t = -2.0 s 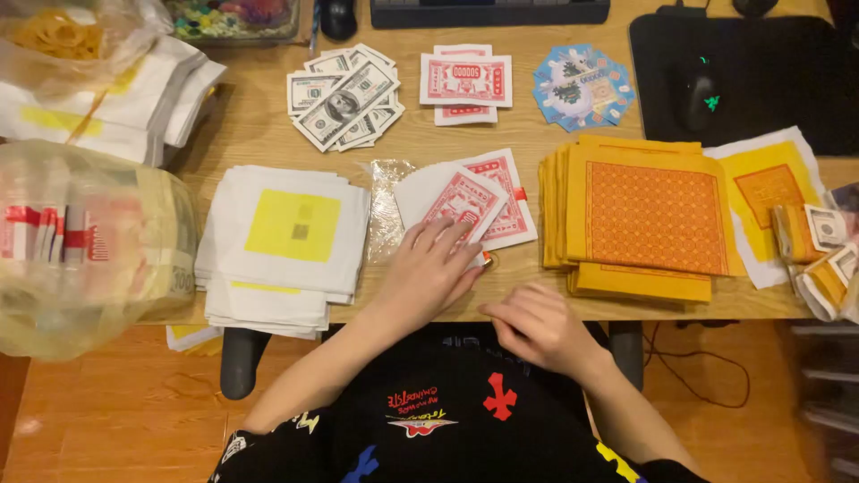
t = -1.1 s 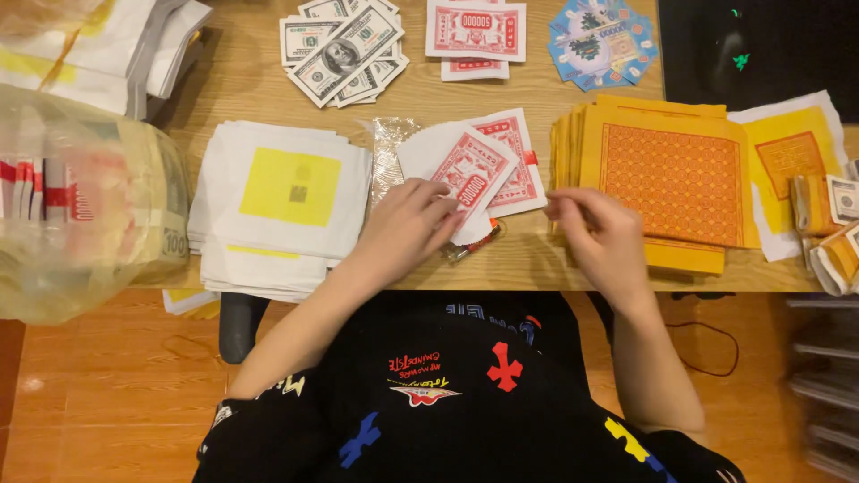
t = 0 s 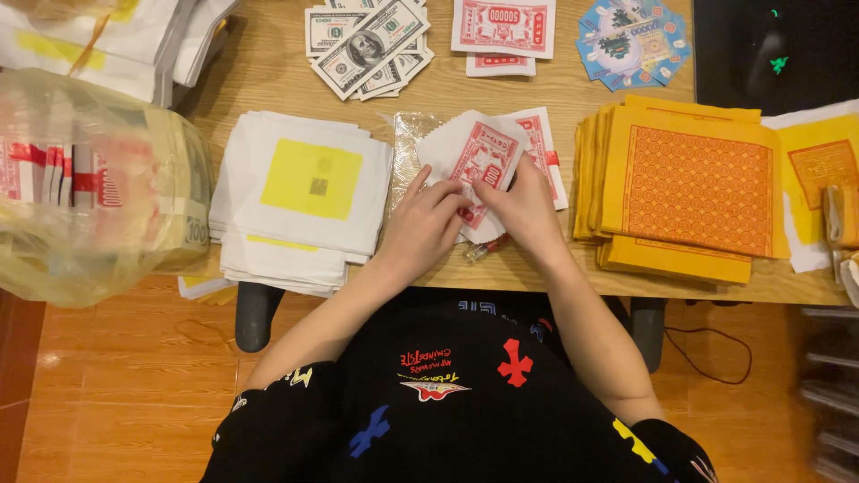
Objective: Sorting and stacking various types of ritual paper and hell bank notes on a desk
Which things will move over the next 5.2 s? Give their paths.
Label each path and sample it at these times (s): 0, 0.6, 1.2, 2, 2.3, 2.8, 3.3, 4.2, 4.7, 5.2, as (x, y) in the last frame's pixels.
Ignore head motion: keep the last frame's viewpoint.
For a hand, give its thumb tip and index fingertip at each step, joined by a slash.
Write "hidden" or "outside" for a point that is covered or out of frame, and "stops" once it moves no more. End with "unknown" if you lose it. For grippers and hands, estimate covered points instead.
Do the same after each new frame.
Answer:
loose stack of red hell bank notes: (476, 168) (522, 160) (550, 187) (554, 189) (554, 190) (558, 191) (540, 232) (463, 159) (401, 106) (405, 106)
small batch of red hell bank notes: hidden hidden hidden hidden hidden hidden (524, 194) (481, 94) (509, 17) (502, 33)
left hand: (458, 212)/(468, 206) (482, 170)/(476, 177) (483, 162)/(484, 151) (493, 166)/(497, 156) (485, 161)/(482, 128) (498, 189)/(507, 174) (503, 237)/(515, 219) (449, 172)/(437, 143) (392, 125)/(395, 109) (394, 124)/(396, 106)
right hand: (475, 182)/(494, 159) (508, 181)/(526, 147) (532, 201)/(559, 153) (535, 207)/(563, 153) (536, 207)/(567, 153) (537, 208)/(557, 162) (700, 217)/(594, 161) (536, 136)/(544, 127) (544, 20)/(544, 18) outside/(561, 2)

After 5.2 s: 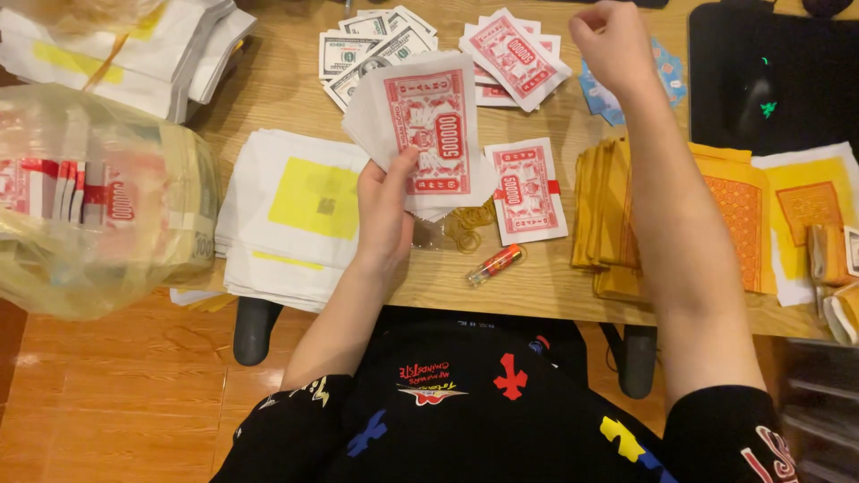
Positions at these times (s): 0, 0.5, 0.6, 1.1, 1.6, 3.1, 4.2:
loose stack of red hell bank notes: (423, 131) (529, 194) (540, 202) (530, 216) (531, 222) (528, 288) (430, 145)
small batch of red hell bank notes: hidden hidden hidden hidden hidden (549, 234) (513, 65)
left hand: (413, 149)/(413, 130) (503, 220)/(490, 199) (481, 202)/(475, 184) (463, 195)/(475, 201) (461, 200)/(471, 219) (531, 280)/(532, 264) (413, 150)/(421, 145)
right hand: (579, 25)/(573, 38) (523, 212)/(523, 202) (533, 217)/(532, 208) (520, 230)/(519, 226) (524, 235)/(523, 225) (527, 251)/(539, 186) outside/(596, 10)

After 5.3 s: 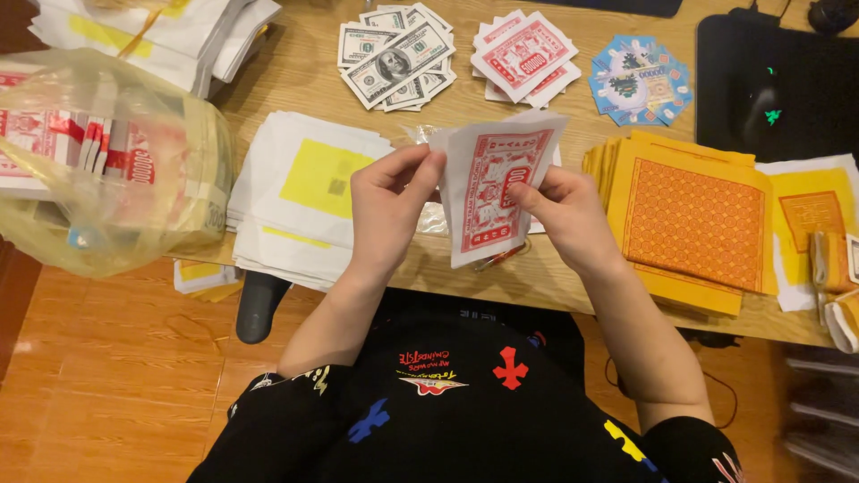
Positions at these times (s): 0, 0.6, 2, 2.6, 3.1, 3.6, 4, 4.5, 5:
loose stack of red hell bank notes: (497, 188) (494, 195) (494, 194) (498, 196) (497, 197) (499, 197) (503, 197) (527, 199) (522, 228)
small batch of red hell bank notes: hidden hidden hidden hidden hidden hidden hidden (518, 166) (529, 187)
left hand: (440, 157)/(444, 158) (438, 158)/(445, 154) (438, 161)/(425, 145) (448, 169)/(457, 147) (442, 169)/(452, 158) (448, 170)/(451, 163) (464, 180)/(437, 152) (497, 205)/(509, 191) (512, 227)/(518, 214)
right hand: (507, 184)/(505, 181) (502, 193)/(499, 189) (505, 195)/(501, 192) (507, 195)/(502, 190) (507, 196)/(501, 188) (508, 196)/(503, 188) (516, 202)/(516, 187) (580, 203)/(539, 171) (530, 193)/(536, 171)

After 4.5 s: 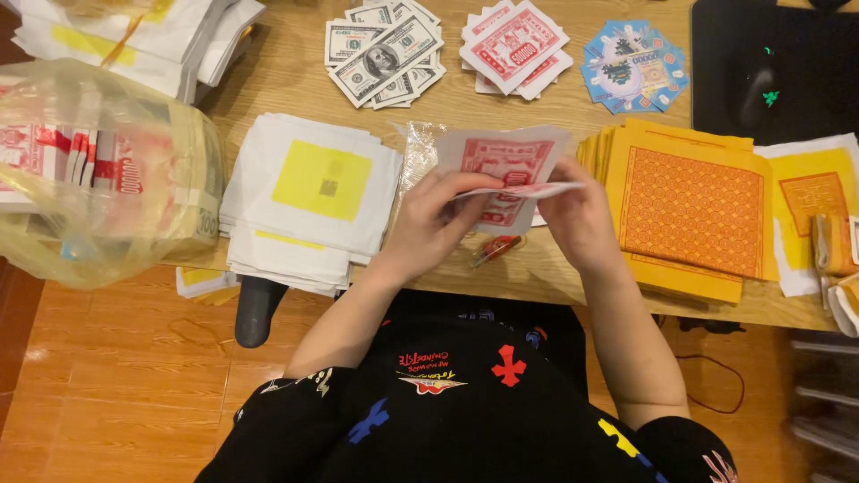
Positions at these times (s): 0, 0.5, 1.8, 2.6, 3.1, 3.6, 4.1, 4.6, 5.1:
loose stack of red hell bank notes: (517, 192) (514, 221) (393, 119) (400, 121) (420, 133) (428, 129) (482, 168) stops
small batch of red hell bank notes: (507, 158) (520, 179) outside (553, 37) (517, 41) (509, 46) stops
left hand: (487, 199)/(498, 185) (503, 220)/(508, 207) (379, 116)/(385, 110) (387, 117)/(395, 119) (405, 123)/(414, 119) (418, 116)/(418, 142) (455, 161)/(452, 173) (445, 156)/(446, 181) (444, 146)/(441, 170)
right hand: (570, 193)/(530, 163) (520, 186)/(525, 163) outside outside outside outside (496, 171)/(501, 165) (505, 179)/(506, 174) (501, 180)/(499, 174)

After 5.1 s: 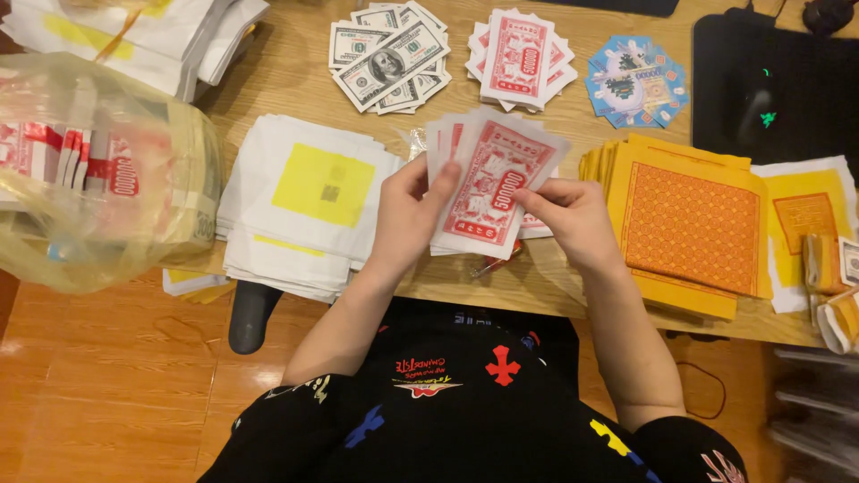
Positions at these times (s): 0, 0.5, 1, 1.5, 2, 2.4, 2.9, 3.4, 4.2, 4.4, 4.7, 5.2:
loose stack of red hell bank notes: (494, 184) (463, 187) (479, 186) (443, 195) stops
red-banded bundle of hell bank notes: (537, 223) (528, 186) (555, 182) (456, 168) (425, 160) (465, 168) (489, 204) (485, 208) (472, 206) (472, 208) (469, 201) (462, 203)
red lighter: (494, 263) (494, 263) (494, 263) (494, 263) (521, 203) (520, 164) (488, 217) (495, 243) (478, 254) (468, 238) (477, 223) (459, 225)
left hand: (462, 159)/(458, 183) (447, 175)/(421, 108) (482, 161)/(482, 131) (431, 136)/(488, 119) (406, 139)/(452, 114) (443, 151)/(506, 152) (464, 161)/(519, 159) (463, 174)/(524, 162) (447, 168)/(515, 158) (423, 175)/(497, 173) (429, 176)/(505, 187) (415, 189)/(462, 141)
right hand: (514, 192)/(511, 186) (524, 182)/(534, 125) (568, 149)/(573, 149) (543, 137)/(546, 133) (530, 226)/(525, 197) (528, 186)/(512, 171) (509, 217)/(499, 205) (523, 238)/(509, 226) (496, 257)/(479, 248) (492, 235)/(478, 231) (478, 243)/(479, 215) (460, 241)/(466, 226)

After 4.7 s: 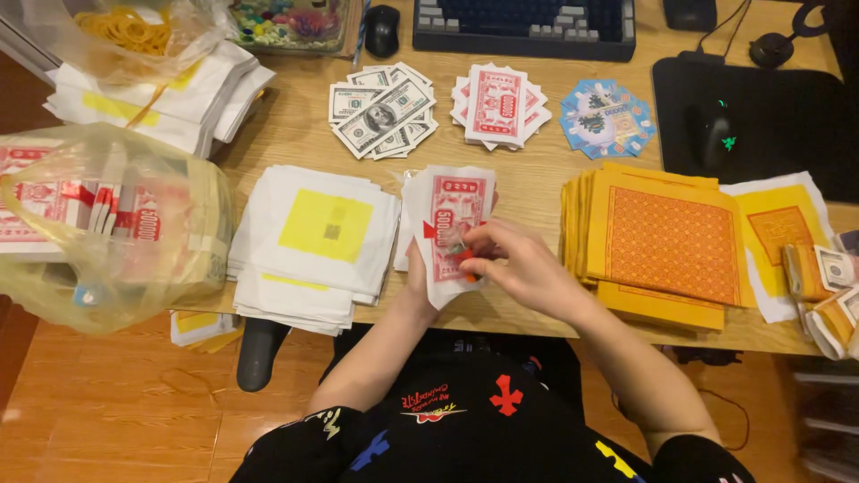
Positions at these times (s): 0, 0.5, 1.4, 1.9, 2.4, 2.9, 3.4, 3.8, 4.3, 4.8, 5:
red-banded bundle of hell bank notes: (454, 231) (446, 232) (455, 242) (460, 256) (456, 243) (450, 235) (458, 230) (466, 235) (464, 185) (493, 195) (525, 211)
red lighter: (463, 251) (444, 253) (438, 258) (458, 283) (462, 268) (457, 245) (457, 247) (461, 249) (494, 215) (518, 265) hidden
left hand: (416, 210)/(486, 216) (403, 221)/(443, 177) (404, 202)/(486, 195) (429, 212)/(497, 205) (444, 208)/(499, 207) (442, 219)/(485, 222) (455, 216)/(488, 225) (457, 203)/(486, 218) (433, 203)/(434, 202) (463, 208)/(463, 211) (485, 231)/(485, 223)
right hand: (463, 267)/(462, 241) (446, 266)/(450, 251) (447, 274)/(447, 249) (473, 278)/(465, 269) (468, 269)/(459, 254) (455, 258)/(458, 237) (456, 262)/(465, 242) (455, 264)/(455, 241) (486, 224)/(491, 203) (528, 237)/(518, 201) (517, 224)/(537, 184)

